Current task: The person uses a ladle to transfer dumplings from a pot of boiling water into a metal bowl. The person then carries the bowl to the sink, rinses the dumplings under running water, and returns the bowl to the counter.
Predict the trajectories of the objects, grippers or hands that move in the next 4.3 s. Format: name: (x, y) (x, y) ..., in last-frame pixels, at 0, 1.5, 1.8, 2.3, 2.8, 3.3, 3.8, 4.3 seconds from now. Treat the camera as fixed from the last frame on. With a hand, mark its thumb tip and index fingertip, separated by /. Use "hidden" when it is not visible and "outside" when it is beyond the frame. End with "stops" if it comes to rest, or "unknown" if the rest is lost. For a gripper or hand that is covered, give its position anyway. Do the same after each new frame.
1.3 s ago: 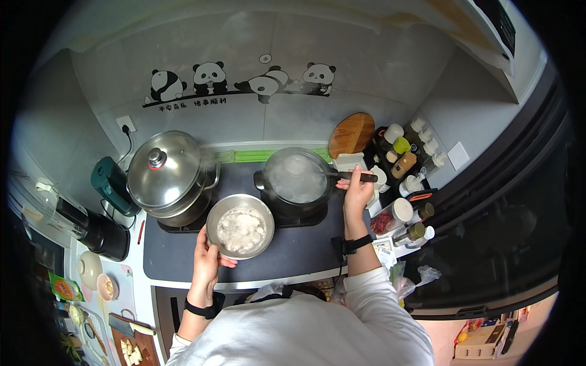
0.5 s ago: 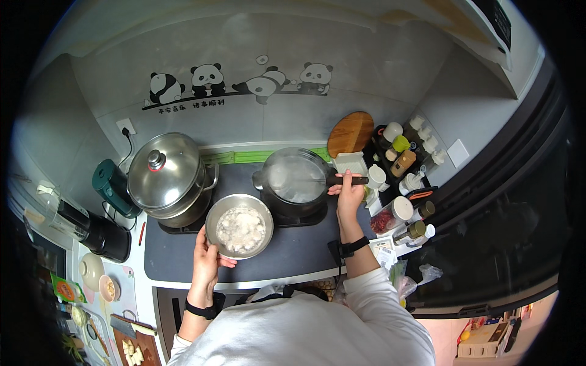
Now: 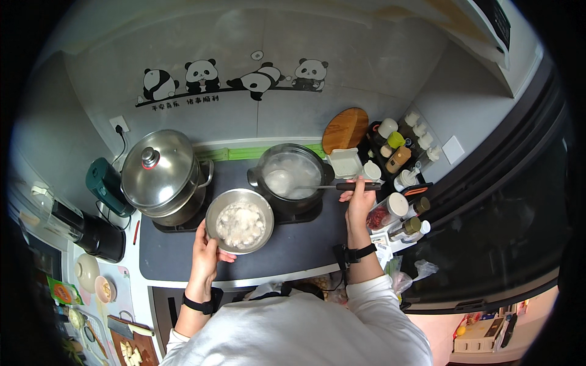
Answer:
round metal bowl: (239, 221) (249, 215) (248, 215) (246, 219) (237, 220) stops
metal ladle with dark handle: (319, 187) (288, 247) (331, 202) (331, 169) (325, 164) (324, 168) (330, 177) (326, 184)
left hand: (215, 239)/(209, 219) (223, 230)/(217, 210) (222, 232)/(215, 211) (220, 236)/(213, 216) (214, 241)/(206, 220) stops
right hand: (362, 176)/(356, 181) (322, 294)/(321, 294) (393, 219)/(386, 217) (365, 172)/(363, 172) (358, 163)/(355, 164) (361, 161)/(357, 163) (370, 164)/(366, 167) (367, 165)/(362, 171)

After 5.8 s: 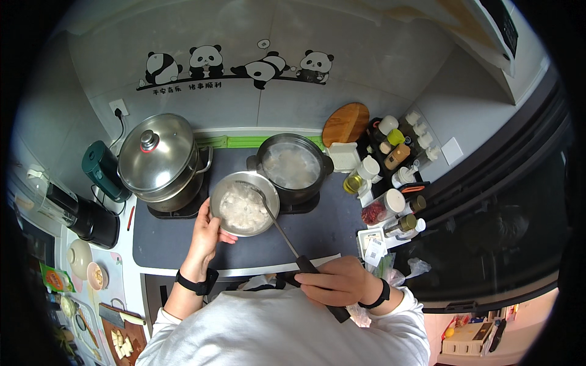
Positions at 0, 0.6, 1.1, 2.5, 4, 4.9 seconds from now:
round metal bowl: (244, 204) (243, 205) (240, 209) (236, 208) (228, 207) (228, 208)
metal ladle with dark handle: (283, 234) (338, 187) (324, 192) (329, 176) (315, 163) (300, 166)
left hand: (218, 218)/(213, 198) (216, 219)/(212, 201) (213, 224)/(208, 204) (211, 222)/(205, 204) (204, 226)/(196, 206) (203, 227)/(196, 207)
right hand: (311, 285)/(309, 287) (367, 204)/(367, 204) (352, 196)/(349, 198) (352, 166)/(347, 175) (330, 159)/(327, 163) (316, 169)/(314, 171)

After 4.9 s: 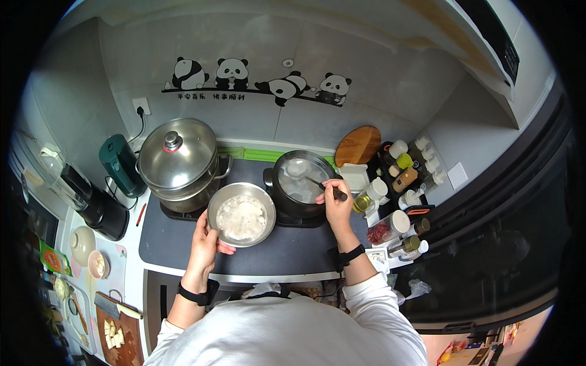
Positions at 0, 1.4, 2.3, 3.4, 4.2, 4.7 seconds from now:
round metal bowl: (242, 215) (258, 213) (255, 211) (253, 209) (248, 207) (247, 207)
metal ladle with dark handle: (314, 181) (348, 201) (300, 240) (352, 194) (343, 199) (335, 202)
left hand: (216, 229)/(211, 210) (232, 225)/(227, 206) (229, 222)/(226, 203) (228, 221)/(222, 203) (222, 221)/(218, 203) (221, 221)/(217, 202)
right hand: (328, 185)/(327, 187) (386, 216)/(378, 217) (321, 284)/(321, 282) (387, 212)/(382, 212) (360, 211)/(357, 212) (353, 213)/(350, 214)

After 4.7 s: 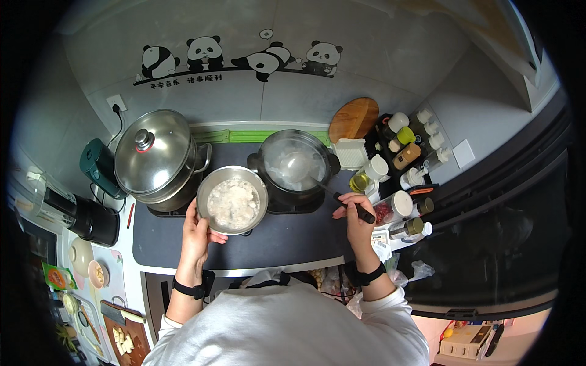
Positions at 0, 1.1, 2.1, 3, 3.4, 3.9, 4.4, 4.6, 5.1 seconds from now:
round metal bowl: (233, 200) (230, 200) (228, 200) (255, 199) (252, 202) (245, 203) (237, 207) (235, 208) (230, 212)
metal ladle with dark handle: (329, 189) (311, 184) (317, 166) (322, 206) (301, 225) (342, 182) (344, 140) (343, 127) (302, 110)
left hand: (205, 219)/(201, 198) (202, 218)/(198, 198) (202, 217)/(197, 198) (228, 212)/(226, 190) (223, 216)/(220, 195) (216, 220)/(211, 197) (210, 229)/(203, 204) (209, 231)/(200, 207) (206, 238)/(197, 215)
right hand: (349, 201)/(346, 202) (334, 190)/(331, 189) (341, 167)/(336, 167) (380, 213)/(372, 215) (342, 262)/(342, 262) (410, 179)/(395, 179) (396, 121)/(389, 123) (378, 102)/(371, 103) (301, 75)/(304, 83)

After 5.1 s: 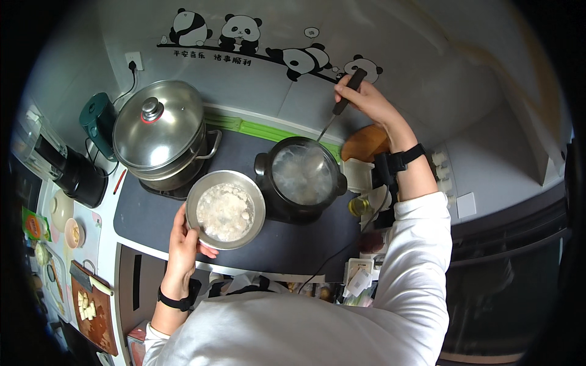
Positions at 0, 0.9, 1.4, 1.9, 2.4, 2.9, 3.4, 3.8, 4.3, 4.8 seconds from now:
round metal bowl: (225, 210) (219, 211) (219, 211) (218, 210) (218, 211) (219, 209) (217, 208) (214, 207) stops
metal ladle with dark handle: (329, 124) (324, 133) (328, 141) (328, 146) (330, 156) (335, 166) (333, 169) (331, 165) (328, 157) (329, 155)
left hand: (194, 231)/(189, 203) (190, 235)/(182, 207) (189, 233)/(182, 205) (187, 234)/(181, 205) (187, 232)/(181, 205) (187, 228)/(181, 202) (184, 225)/(182, 200) (182, 224)/(178, 199) stops
right hand: (338, 88)/(339, 96) (326, 99)/(328, 107) (328, 104)/(332, 113) (328, 108)/(334, 118) (344, 109)/(346, 122) (366, 128)/(366, 142) (363, 133)/(363, 152) (361, 131)/(361, 149) (356, 127)/(357, 143) (361, 130)/(361, 146)

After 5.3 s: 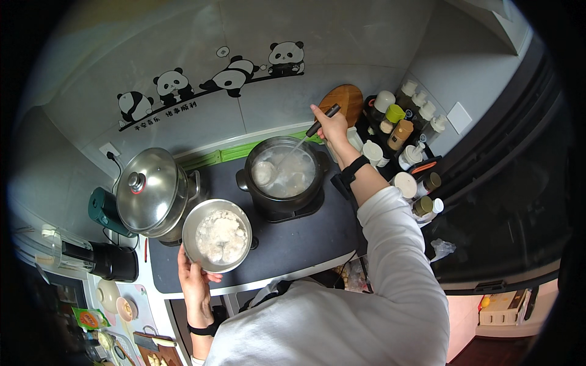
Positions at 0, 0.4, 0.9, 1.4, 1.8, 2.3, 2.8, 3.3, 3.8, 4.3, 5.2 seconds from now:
round metal bowl: (217, 236) (216, 237) (217, 236) (221, 234) (224, 232) (222, 234) (218, 235) (217, 234) (227, 226) (250, 212) (226, 256)
metal ladle with dark handle: (298, 145) (299, 144) (308, 139) (322, 143) (332, 154) (328, 156) (311, 154) (304, 151) (326, 144) (332, 146) (262, 254)
left hand: (196, 262)/(187, 242) (196, 263)/(186, 243) (195, 263)/(186, 243) (199, 259)/(191, 239) (200, 251)/(194, 236) (199, 258)/(192, 238) (195, 259)/(188, 240) (195, 258)/(188, 240) (205, 248)/(198, 230) (225, 232)/(218, 212) (205, 275)/(197, 252)
right hand: (312, 107)/(321, 121) (318, 106)/(326, 120) (332, 104)/(337, 118) (350, 106)/(355, 121) (360, 116)/(366, 132) (351, 118)/(359, 133) (335, 115)/(344, 129) (328, 115)/(333, 129) (365, 109)/(366, 125) (382, 107)/(381, 123) (315, 240)/(318, 242)

